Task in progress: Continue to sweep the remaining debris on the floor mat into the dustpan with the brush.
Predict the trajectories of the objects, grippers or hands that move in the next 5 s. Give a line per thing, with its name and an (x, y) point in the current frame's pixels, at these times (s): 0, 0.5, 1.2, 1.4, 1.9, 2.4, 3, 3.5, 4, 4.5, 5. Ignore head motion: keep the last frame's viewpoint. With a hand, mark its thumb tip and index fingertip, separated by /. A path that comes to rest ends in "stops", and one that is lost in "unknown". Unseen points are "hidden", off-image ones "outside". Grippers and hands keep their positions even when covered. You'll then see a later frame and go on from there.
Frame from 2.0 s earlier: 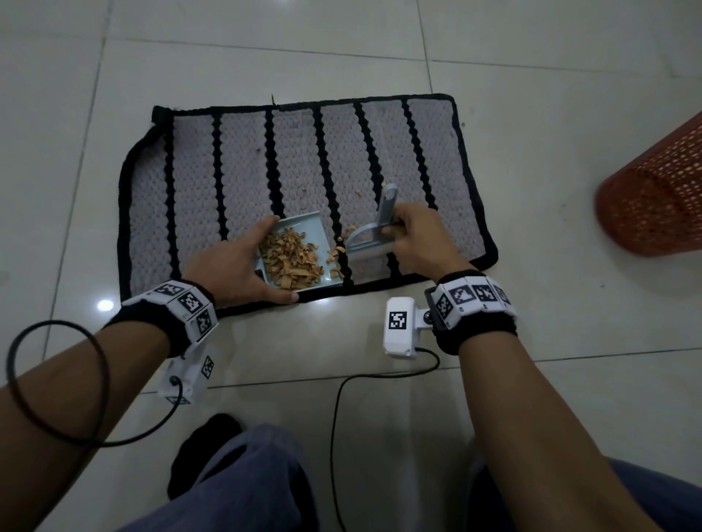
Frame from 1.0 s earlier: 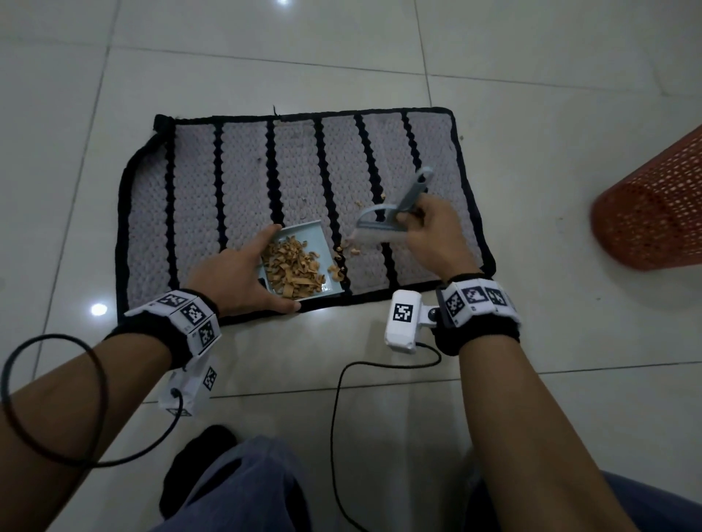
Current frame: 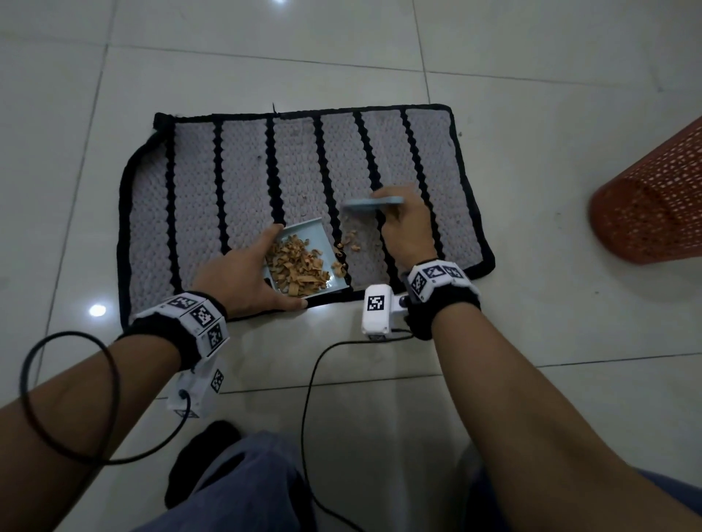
light blue dustpan: (304, 260) (305, 259) (294, 256) (294, 254) (306, 229) (303, 230) (343, 235) (345, 235) (325, 209) (247, 240) (380, 261)
small blue hand brush: (369, 208) (413, 218) (308, 252) (305, 257) (351, 201) (409, 196) (402, 204) (386, 215) (376, 151) (413, 155) (446, 218)
pile of brown debris chips: (297, 267) (297, 267) (288, 266) (283, 266) (300, 239) (297, 238) (337, 240) (339, 241) (319, 216) (240, 249) (374, 266)
left hand: (307, 304)/(279, 225) (306, 302)/(280, 224) (301, 300)/(277, 224) (302, 298)/(275, 222) (311, 274)/(278, 197) (307, 273)/(274, 196) (345, 275)/(322, 201) (345, 272)/(324, 201) (330, 250)/(295, 178) (267, 290)/(211, 218) (390, 302)/(347, 225)
right hand: (389, 213)/(374, 201) (417, 231)/(414, 220) (316, 269)/(317, 248) (314, 274)/(310, 251) (354, 209)/(344, 210) (416, 202)/(407, 199) (409, 213)/(400, 210) (396, 224)/(390, 221) (388, 149)/(376, 149) (421, 150)/(431, 160) (452, 220)/(450, 226)

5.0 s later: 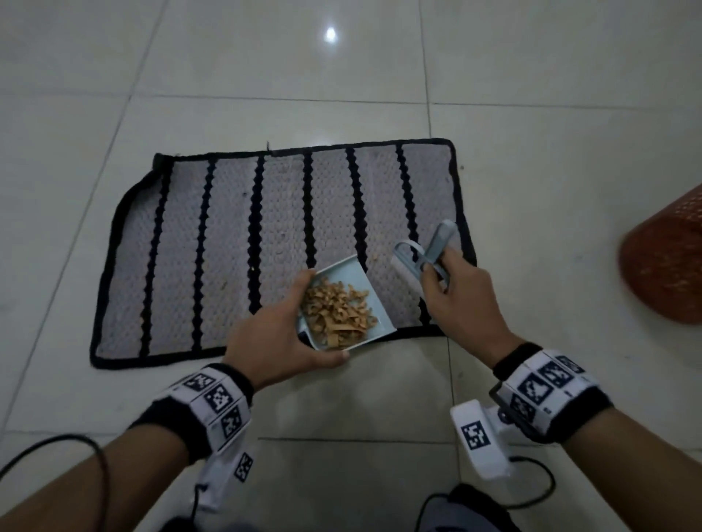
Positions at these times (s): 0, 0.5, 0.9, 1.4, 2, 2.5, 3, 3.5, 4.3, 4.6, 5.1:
light blue dustpan: (343, 307) (352, 294) (351, 295) (330, 292) (224, 323) (223, 318) (223, 319) (198, 313) (208, 319) (209, 318) (183, 333)
small blue hand brush: (420, 263) (402, 248) (408, 256) (402, 234) (266, 238) (252, 263) (275, 252) (279, 241) (241, 256) (231, 269) (258, 268)
pile of brown debris chips: (337, 313) (345, 299) (345, 300) (324, 299) (218, 330) (217, 325) (217, 327) (192, 322) (203, 328) (204, 327) (176, 342)
left hand: (349, 356)/(313, 266) (358, 336)/(322, 259) (359, 336)/(322, 258) (340, 341)/(293, 260) (234, 366)/(188, 291) (233, 359)/(187, 287) (235, 361)/(187, 288) (212, 358)/(157, 289) (225, 357)/(165, 297) (225, 357)/(167, 297) (196, 379)/(143, 314)
right hand: (428, 266)/(424, 272) (407, 254)/(404, 255) (417, 260)/(413, 266) (413, 233)/(404, 234) (273, 236)/(263, 228) (262, 260)/(254, 263) (284, 250)/(279, 252) (286, 237)/(279, 241) (250, 257)/(247, 260) (238, 266)/(237, 270) (269, 267)/(265, 275)

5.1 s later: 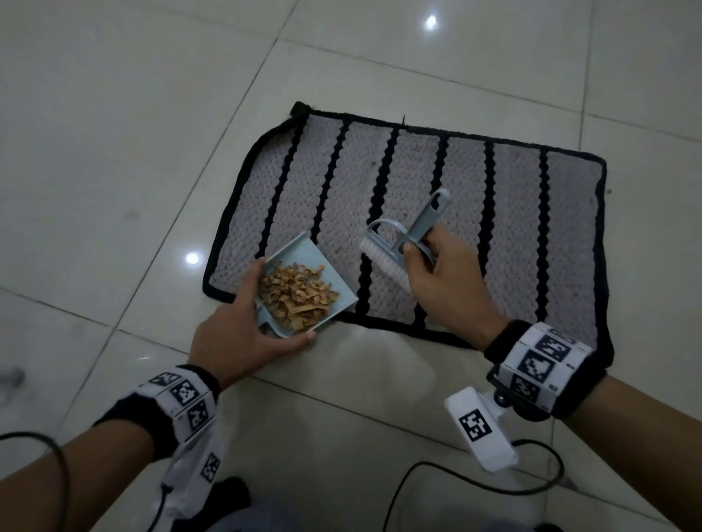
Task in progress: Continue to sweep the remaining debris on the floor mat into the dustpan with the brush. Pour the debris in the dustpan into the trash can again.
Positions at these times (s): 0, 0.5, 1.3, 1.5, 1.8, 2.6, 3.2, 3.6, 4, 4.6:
light blue dustpan: (304, 287) (304, 365) (279, 377) (286, 376) (285, 374) (292, 367) outside outside outside outside
small blue hand brush: (398, 243) (386, 316) (338, 322) (340, 333) (336, 339) (342, 343) outside hidden hidden outside
pile of brown debris chips: (296, 295) (302, 364) (286, 372) (294, 370) (296, 367) (299, 358) (575, 266) outside outside outside
left hand: (313, 337)/(267, 258) (315, 419)/(268, 323) (297, 425)/(246, 329) (301, 423)/(256, 323) (300, 421)/(259, 323) (307, 417)/(270, 312) (620, 343)/(617, 195) outside outside outside
right hand: (409, 245)/(404, 253) (400, 321)/(405, 337) (364, 324)/(355, 301) (362, 340)/(355, 319) (357, 342)/(357, 354) (358, 334)/(359, 350) outside outside outside outside

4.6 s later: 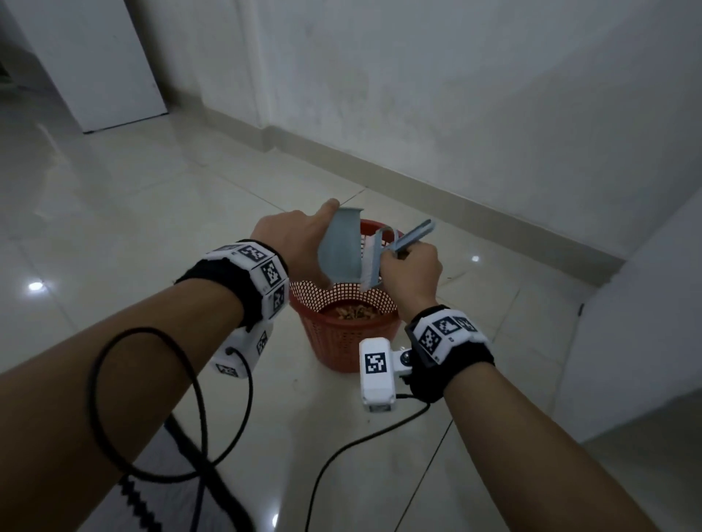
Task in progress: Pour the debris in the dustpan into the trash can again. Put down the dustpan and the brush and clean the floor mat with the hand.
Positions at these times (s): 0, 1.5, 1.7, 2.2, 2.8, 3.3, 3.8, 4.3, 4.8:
light blue dustpan: (342, 246) (394, 251) (433, 259) (490, 371) (477, 395) (465, 403) hidden hidden hidden
small blue hand brush: (382, 252) (392, 248) (429, 263) (486, 372) (473, 397) (462, 407) hidden hidden hidden
left hand: (335, 285)/(334, 199) (393, 301)/(384, 243) (408, 294)/(413, 247) (465, 420)/(469, 358) (455, 429)/(429, 386) (313, 458)/(300, 406) outside outside outside
right hand: (391, 247)/(385, 255) (391, 268)/(387, 248) (428, 286)/(424, 261) (494, 402)/(477, 383) (472, 433)/(465, 421) (313, 441)/(309, 433) outside outside outside

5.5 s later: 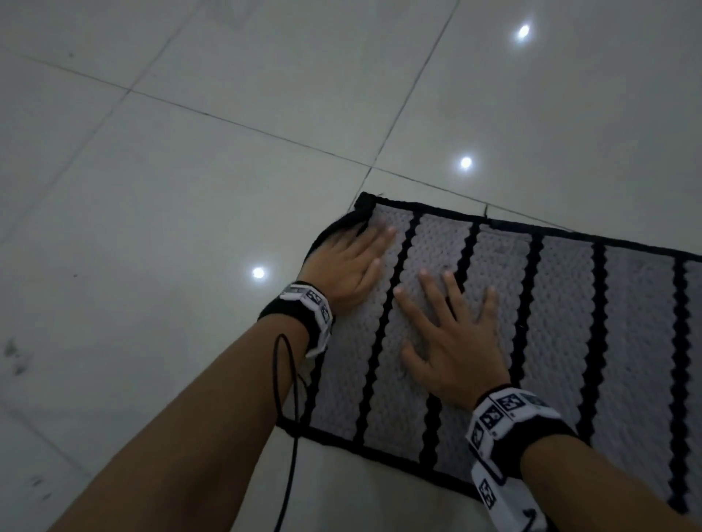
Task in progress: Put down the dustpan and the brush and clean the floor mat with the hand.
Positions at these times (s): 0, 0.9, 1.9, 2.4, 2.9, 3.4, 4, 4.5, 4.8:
gray floor mat with black stripes: (488, 346) (489, 349) (487, 342) (490, 343) (488, 345) (486, 344) (476, 337) (468, 329) (474, 328)
left hand: (375, 259)/(381, 225) (360, 225)/(345, 193) (381, 237)/(355, 196) (386, 247)/(377, 207) (369, 235)/(364, 201) (373, 211)/(353, 181) (397, 274)/(376, 234) (472, 414)/(433, 314) (481, 409)/(453, 303)
right hand: (402, 344)/(403, 290) (398, 342)/(400, 288) (399, 341)/(403, 288) (400, 341)/(404, 289) (400, 343)/(403, 289) (399, 342)/(403, 289) (404, 333)/(408, 282) (509, 371)/(540, 327) (556, 417)/(611, 378)

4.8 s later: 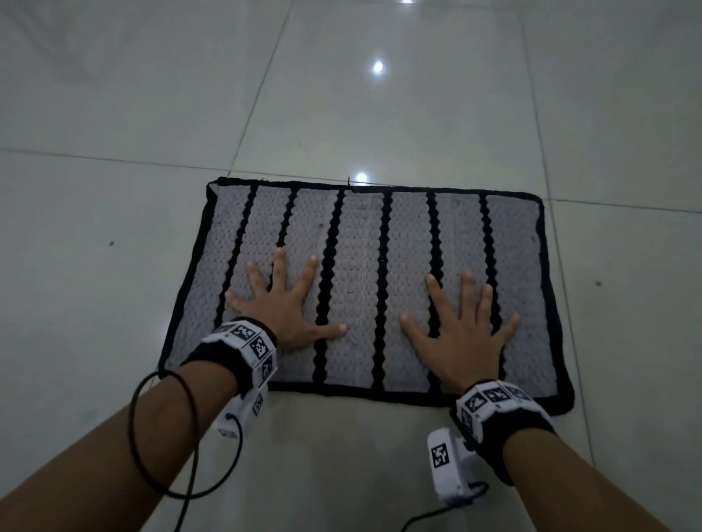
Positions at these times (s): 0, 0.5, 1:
gray floor mat with black stripes: (355, 285) (359, 279) (371, 277)
left hand: (349, 328)/(314, 256) (354, 325)/(319, 250) (369, 318)/(332, 244)
right hand: (404, 316)/(434, 276) (408, 310)/(437, 271) (429, 305)/(447, 269)

